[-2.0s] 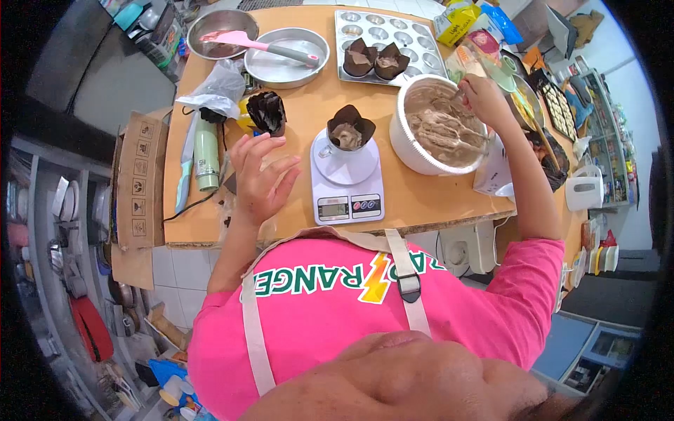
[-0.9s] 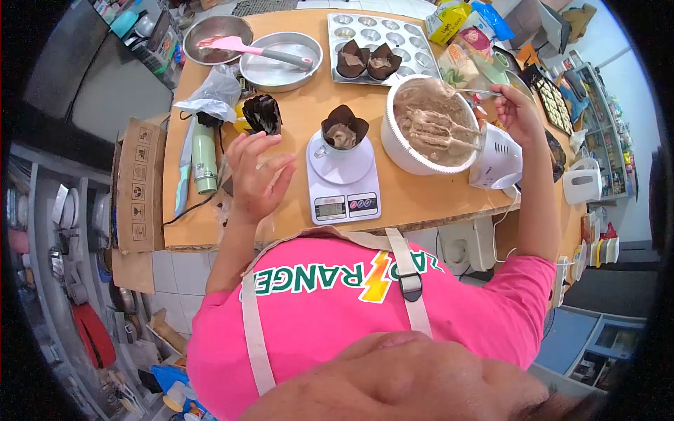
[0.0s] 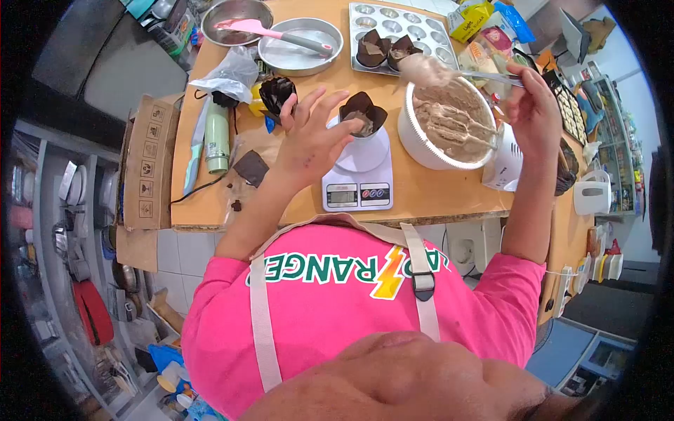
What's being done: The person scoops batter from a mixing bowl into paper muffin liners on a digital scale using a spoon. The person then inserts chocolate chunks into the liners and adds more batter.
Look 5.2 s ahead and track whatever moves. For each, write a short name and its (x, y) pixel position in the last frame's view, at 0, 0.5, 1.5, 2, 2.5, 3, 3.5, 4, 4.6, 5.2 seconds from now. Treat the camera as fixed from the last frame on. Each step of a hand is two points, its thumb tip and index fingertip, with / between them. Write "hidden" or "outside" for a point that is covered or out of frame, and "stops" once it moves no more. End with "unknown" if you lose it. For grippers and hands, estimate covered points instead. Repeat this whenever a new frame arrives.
metal spoon: (463, 74) (407, 94) (362, 117) (368, 123) (371, 125) (376, 124) (385, 120) (397, 116) (379, 121) (429, 97)
left hand: (347, 139)/(355, 125) (331, 130)/(331, 125) (338, 133)/(346, 117) (345, 132)/(352, 128) (343, 131)/(350, 125) unknown
right hand: (528, 72)/(508, 62) (452, 70)/(432, 72) (373, 112)/(378, 108) (379, 124)/(379, 118) (382, 134)/(381, 125) (387, 135)/(386, 125) (399, 137)/(399, 124) (409, 138)/(409, 127) (395, 133)/(391, 124) (496, 119)/(478, 106)

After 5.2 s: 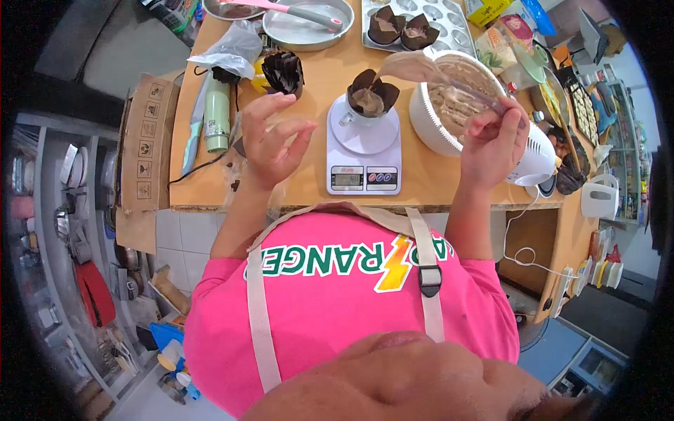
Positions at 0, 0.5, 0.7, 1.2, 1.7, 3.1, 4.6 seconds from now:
metal spoon: (448, 80) (480, 73) (506, 115) (487, 146) (492, 141) (382, 112) (405, 109)
left hand: (312, 122)/(307, 120) (313, 124)/(309, 121) (316, 124)/(313, 120) (327, 121)/(326, 117) (326, 121)/(323, 118) (353, 117)/(360, 112) (358, 117)/(363, 109)
right hand: (519, 112)/(501, 96) (536, 114)/(523, 100) (551, 144)/(540, 129) (513, 139)/(501, 139) (537, 143)/(525, 143) (393, 132)/(393, 121) (416, 146)/(419, 128)

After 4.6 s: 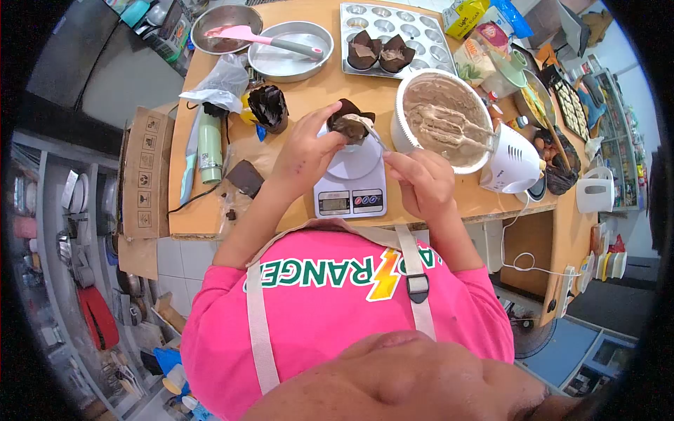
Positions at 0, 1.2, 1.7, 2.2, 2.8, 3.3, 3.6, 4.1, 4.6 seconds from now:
metal spoon: (375, 136) (371, 138) (396, 127) (483, 129) (457, 150) (473, 138) (410, 125) (352, 133) (354, 136)
left hand: (337, 145)/(341, 137) (295, 148)/(293, 140) (294, 149)/(291, 142) (296, 148)/(294, 140) (311, 143)/(309, 135) (308, 145)/(307, 137) (302, 149)/(300, 142) (291, 147)/(289, 140) (333, 150)/(337, 134)
right hand: (389, 169)/(388, 153) (382, 155)/(381, 141) (433, 182)/(431, 160) (533, 174)/(521, 150) (472, 145)/(462, 146) (518, 153)/(505, 151) (461, 148)/(448, 133) (369, 143)/(367, 136) (372, 145)/(366, 135)

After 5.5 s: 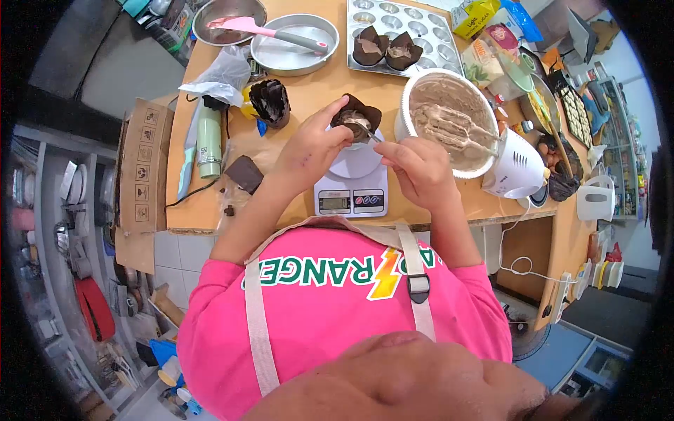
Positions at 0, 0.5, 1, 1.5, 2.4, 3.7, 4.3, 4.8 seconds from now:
metal spoon: (372, 136) (382, 135) (380, 136) (375, 135) (459, 110) (483, 137) (360, 136) (370, 130)
left hand: (344, 141)/(344, 135) (345, 143)/(348, 135) (339, 142)/(342, 136) (338, 144)/(343, 135) (303, 154)/(288, 138) (303, 154)/(292, 144) (288, 153)/(276, 145) (290, 154)/(277, 143)
right hand: (388, 158)/(380, 147) (397, 169)/(396, 154) (397, 166)/(392, 155) (394, 162)/(390, 151) (520, 144)/(504, 129) (534, 166)/(519, 153) (382, 155)/(373, 145) (395, 148)/(385, 136)

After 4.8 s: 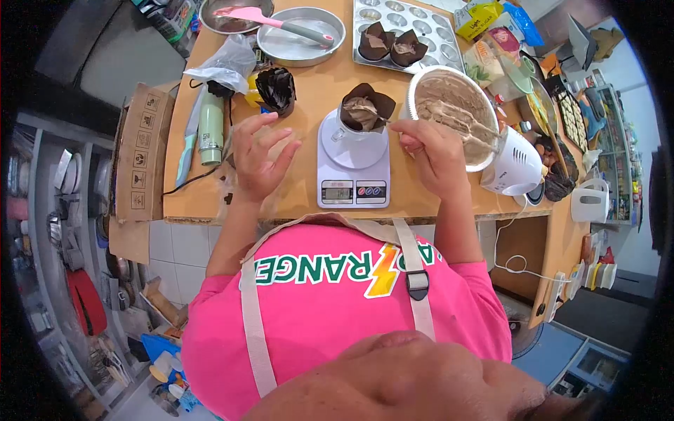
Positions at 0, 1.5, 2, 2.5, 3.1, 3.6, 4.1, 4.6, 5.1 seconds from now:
metal spoon: (381, 118) (384, 124) (381, 126) (400, 114) (415, 113) (407, 117) (388, 121) (389, 124) (430, 118)
left hand: (298, 140)/(287, 127) (332, 128)/(335, 116) (271, 125)/(266, 120) (263, 126)/(256, 122) (263, 129)/(256, 125) unknown
right hand: (404, 137)/(396, 124) (404, 149)/(397, 135) (404, 148)/(395, 134) (423, 148)/(421, 133) (466, 151)/(451, 133) (444, 141)/(436, 131) (414, 137)/(409, 127) (407, 146)/(403, 135) (481, 185)/(472, 153)

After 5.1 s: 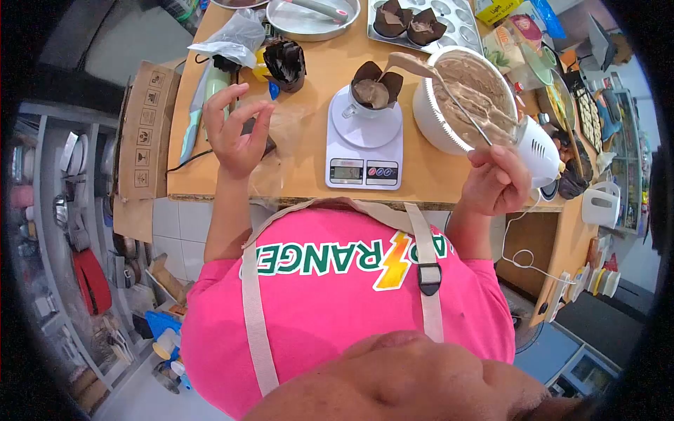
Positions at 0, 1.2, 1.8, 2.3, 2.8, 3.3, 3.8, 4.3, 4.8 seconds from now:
metal spoon: (451, 97) (418, 97) (446, 96) (404, 106) (407, 102) (434, 102) (415, 102) (404, 107) (428, 100)
right hand: (503, 175)/(495, 140) (441, 126)/(440, 116) (497, 159)/(484, 131) (422, 128)/(419, 115) (426, 128)/(425, 118) (471, 140)/(467, 127) (430, 131)/(426, 120) (421, 132)/(417, 120) (446, 142)/(447, 127)

